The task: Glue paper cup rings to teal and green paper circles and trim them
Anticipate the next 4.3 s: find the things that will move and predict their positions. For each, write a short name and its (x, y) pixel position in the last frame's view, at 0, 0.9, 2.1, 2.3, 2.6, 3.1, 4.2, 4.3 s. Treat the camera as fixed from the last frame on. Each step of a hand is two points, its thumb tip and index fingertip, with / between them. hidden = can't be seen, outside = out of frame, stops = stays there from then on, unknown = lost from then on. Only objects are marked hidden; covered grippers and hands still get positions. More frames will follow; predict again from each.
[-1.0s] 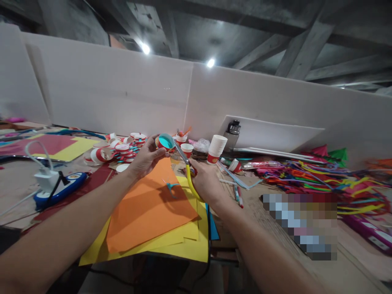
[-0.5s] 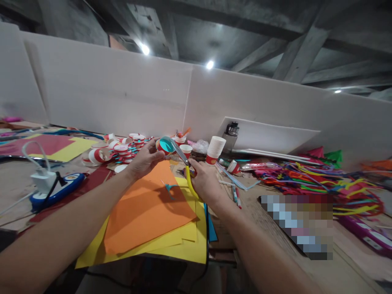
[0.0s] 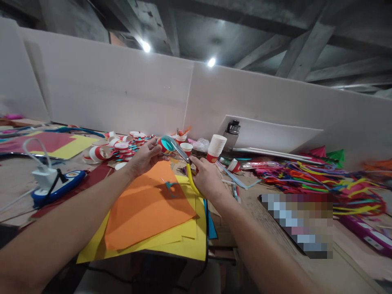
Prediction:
left hand: (160, 146)/(167, 142) (158, 142)/(168, 143) stops

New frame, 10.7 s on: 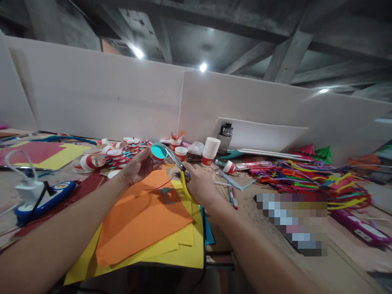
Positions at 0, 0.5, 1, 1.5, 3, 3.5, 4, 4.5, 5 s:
left hand: (152, 146)/(162, 149) (150, 144)/(163, 150) (148, 142)/(162, 148) (148, 142)/(162, 147) (148, 141)/(160, 149) (149, 142)/(162, 144) (154, 150)/(161, 140) (160, 160)/(164, 144) (158, 158)/(166, 148)

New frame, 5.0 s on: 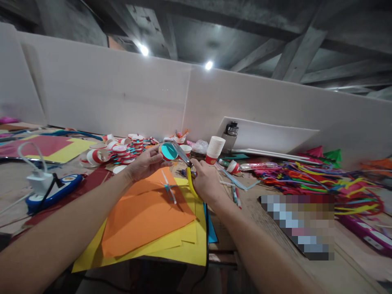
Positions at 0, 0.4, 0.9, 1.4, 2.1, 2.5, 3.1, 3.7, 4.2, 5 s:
red paper cup ring with teal circle: (168, 152) (167, 151) (164, 150) (167, 149) (163, 154) (160, 157) (148, 152) (146, 153) (147, 151) (158, 163)
yellow-handled scissors: (188, 165) (188, 165) (189, 165) (195, 162) (192, 164) (189, 167) (180, 175) (168, 170) (165, 168) (170, 167)
orange paper sheet: (148, 212) (148, 212) (148, 212) (148, 212) (148, 212) (148, 212) (147, 207) (150, 210) (150, 211) (138, 220)
thin curled paper trimming: (170, 189) (170, 189) (170, 189) (170, 189) (170, 189) (170, 189) (170, 189) (170, 189) (170, 189) (151, 215)
left hand: (164, 155)/(171, 146) (162, 153)/(171, 147) (156, 144)/(168, 146) (166, 159)/(167, 140) (161, 148)/(168, 149) (164, 158)/(165, 155) (150, 150)/(149, 148) (147, 152)/(147, 148) (148, 149)/(147, 146) (160, 161)/(159, 158)
right hand: (194, 171)/(190, 162) (193, 171)/(189, 163) (189, 170)/(188, 166) (190, 165)/(192, 171) (188, 170)/(186, 168) (185, 172)/(184, 171) (178, 180)/(179, 176) (173, 178)/(170, 170) (160, 169)/(161, 166) (151, 207)/(152, 192)

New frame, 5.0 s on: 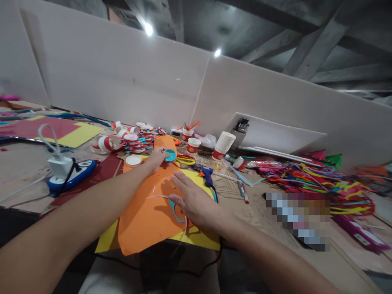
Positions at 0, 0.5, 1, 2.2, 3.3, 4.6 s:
red paper cup ring with teal circle: (170, 155) (168, 154) (169, 154) (170, 155) (191, 156) (160, 139)
yellow-handled scissors: (182, 161) (182, 161) (182, 161) (182, 161) hidden (176, 154)
left hand: (171, 153)/(170, 151) (171, 154)/(170, 151) (171, 154)/(170, 152) (172, 154)/(172, 152) (189, 160)/(189, 151) (162, 136)/(161, 132)
right hand: (168, 198)/(167, 183) (160, 212)/(148, 200) unknown

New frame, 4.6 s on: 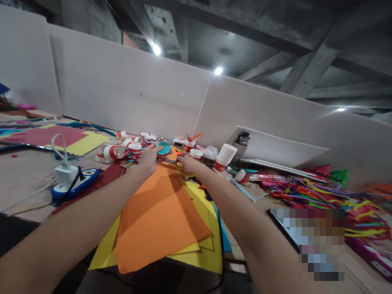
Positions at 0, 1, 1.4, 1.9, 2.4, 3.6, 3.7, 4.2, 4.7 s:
red paper cup ring with teal circle: (163, 149) (175, 161) (184, 158) (185, 157) (184, 157) (184, 161) (183, 161) (183, 162) (179, 159)
yellow-handled scissors: (178, 164) (195, 167) (196, 168) stops
left hand: (165, 146)/(164, 142) (177, 162)/(178, 155) (181, 159)/(187, 148) (183, 157)/(188, 152) (181, 157)/(187, 151) (180, 157)/(189, 154) (178, 155)/(188, 155) (178, 155)/(187, 160) (173, 148)/(183, 158)
right hand: (179, 163)/(179, 157) (199, 177)/(199, 163) (199, 177)/(200, 165) (198, 175)/(200, 164) (201, 175)/(200, 164) stops

